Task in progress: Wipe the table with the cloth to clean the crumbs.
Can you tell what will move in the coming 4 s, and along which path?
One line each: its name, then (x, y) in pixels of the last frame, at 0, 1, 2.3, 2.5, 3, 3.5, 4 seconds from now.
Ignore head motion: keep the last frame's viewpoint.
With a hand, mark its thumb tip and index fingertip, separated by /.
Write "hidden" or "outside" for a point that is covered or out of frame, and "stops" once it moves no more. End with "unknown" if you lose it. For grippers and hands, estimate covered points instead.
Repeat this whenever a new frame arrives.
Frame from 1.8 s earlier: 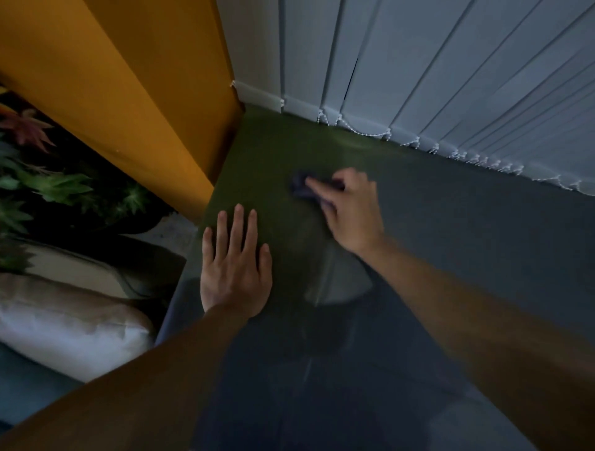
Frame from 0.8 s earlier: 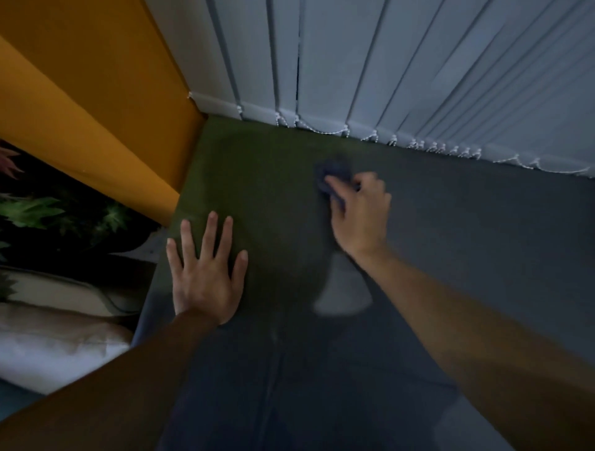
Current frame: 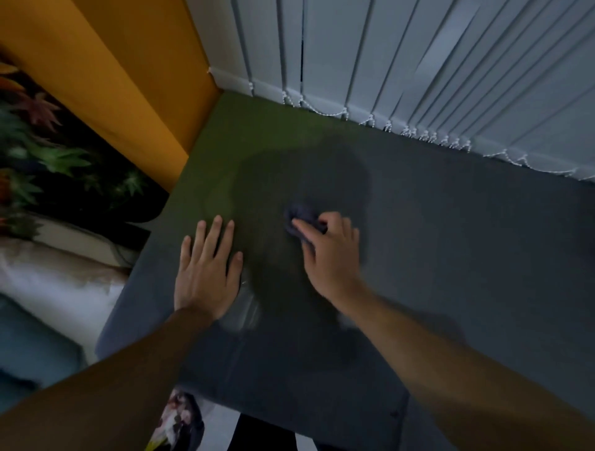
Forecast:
dark blue cloth: (305, 223) (286, 257) (206, 351) (276, 298) (339, 291) (352, 290) (363, 238)
left hand: (237, 252)/(227, 224) (218, 284)/(215, 254) (184, 302)/(187, 263) (189, 298)/(188, 261) (260, 285)/(261, 248) (316, 238)/(313, 206) (326, 231)/(319, 198)
right hand: (305, 241)/(297, 220) (291, 274)/(284, 252) (214, 370)/(198, 349) (284, 311)/(275, 290) (338, 309)/(336, 287) (353, 305)/(346, 282) (370, 251)/(359, 232)

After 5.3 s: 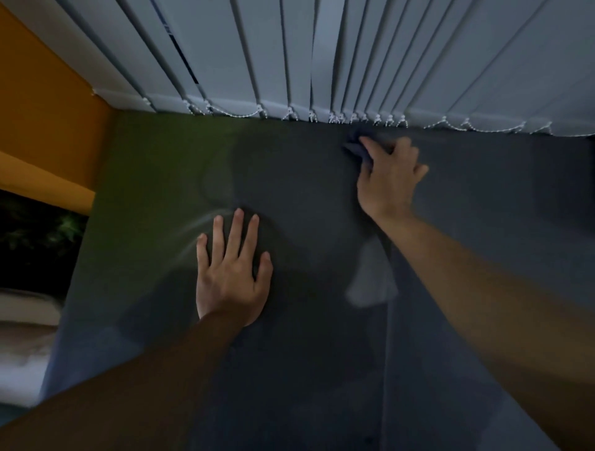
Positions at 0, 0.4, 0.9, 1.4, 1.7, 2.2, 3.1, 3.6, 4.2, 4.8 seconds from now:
dark blue cloth: (363, 149) (347, 168) (375, 222) (361, 305) (405, 356) (392, 409) (527, 412) (571, 377) (583, 320) (471, 294)
left hand: (262, 253)/(249, 217) (261, 256)/(249, 220) (265, 256)/(261, 222) (286, 278)/(292, 241) (302, 278)/(305, 239) (399, 321)/(417, 281) (458, 330)/(466, 284) (461, 333)/(467, 283) (458, 329)/(465, 281) (398, 225)/(400, 194)
right hand: (367, 159)/(364, 141) (352, 181)/(347, 164) (371, 240)/(376, 218) (353, 321)/(360, 298) (394, 372)/(404, 349) (377, 424)/(388, 398) (519, 429)/(526, 402) (566, 394)/(565, 366) (573, 338)/(587, 316) (465, 308)/(469, 284)

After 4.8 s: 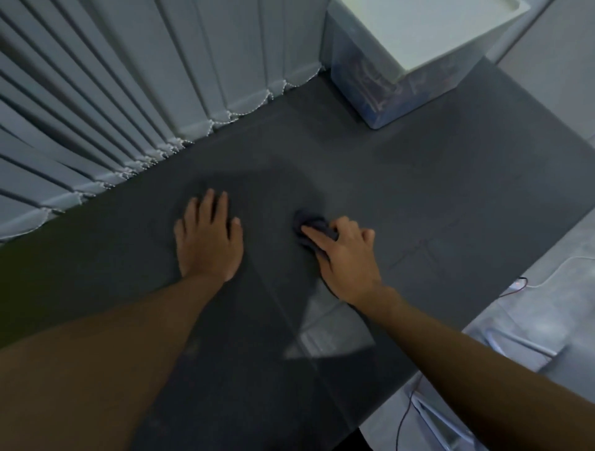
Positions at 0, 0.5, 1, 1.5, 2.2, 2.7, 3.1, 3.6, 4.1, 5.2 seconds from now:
dark blue cloth: (314, 231) (295, 195) (265, 148) (245, 143) (303, 178) (310, 221) (346, 207) (411, 143) (347, 131) (397, 177)
left hand: (233, 220)/(220, 196) (212, 214)/(192, 187) (213, 214)/(192, 186) (212, 214)/(192, 187) (215, 216)/(211, 189) (273, 194)/(267, 167) (279, 187)/(268, 158) (278, 187)/(268, 158) (279, 187)/(268, 157) (289, 193)/(291, 170)
right hand: (318, 243)/(309, 225) (299, 204)/(295, 188) (268, 156)/(266, 143) (244, 154)/(243, 141) (306, 197)/(304, 175) (317, 240)/(307, 216) (351, 222)/(343, 202) (410, 159)/(416, 140) (345, 141)/(349, 121) (402, 194)/(400, 172)

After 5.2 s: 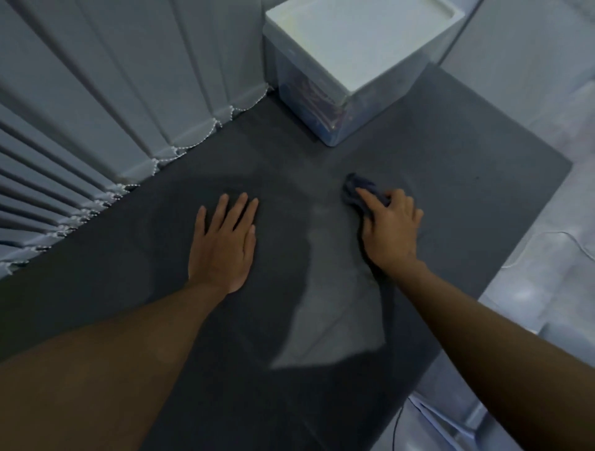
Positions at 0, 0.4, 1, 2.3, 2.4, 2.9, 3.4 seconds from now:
dark blue cloth: (362, 194) (384, 231) (424, 217) (413, 136) (425, 137) (476, 142) (503, 143)
left hand: (251, 227)/(251, 201) (289, 225)/(259, 193) (365, 209)/(344, 177) (379, 192)/(353, 162) (380, 191)/(353, 162) (388, 194)/(358, 163) (393, 196)/(361, 163)
right hand: (368, 211)/(363, 188) (394, 247)/(387, 223) (426, 235)/(420, 211) (421, 147)/(410, 134) (433, 146)/(423, 134) (483, 154)/(476, 137) (488, 155)/(499, 134)

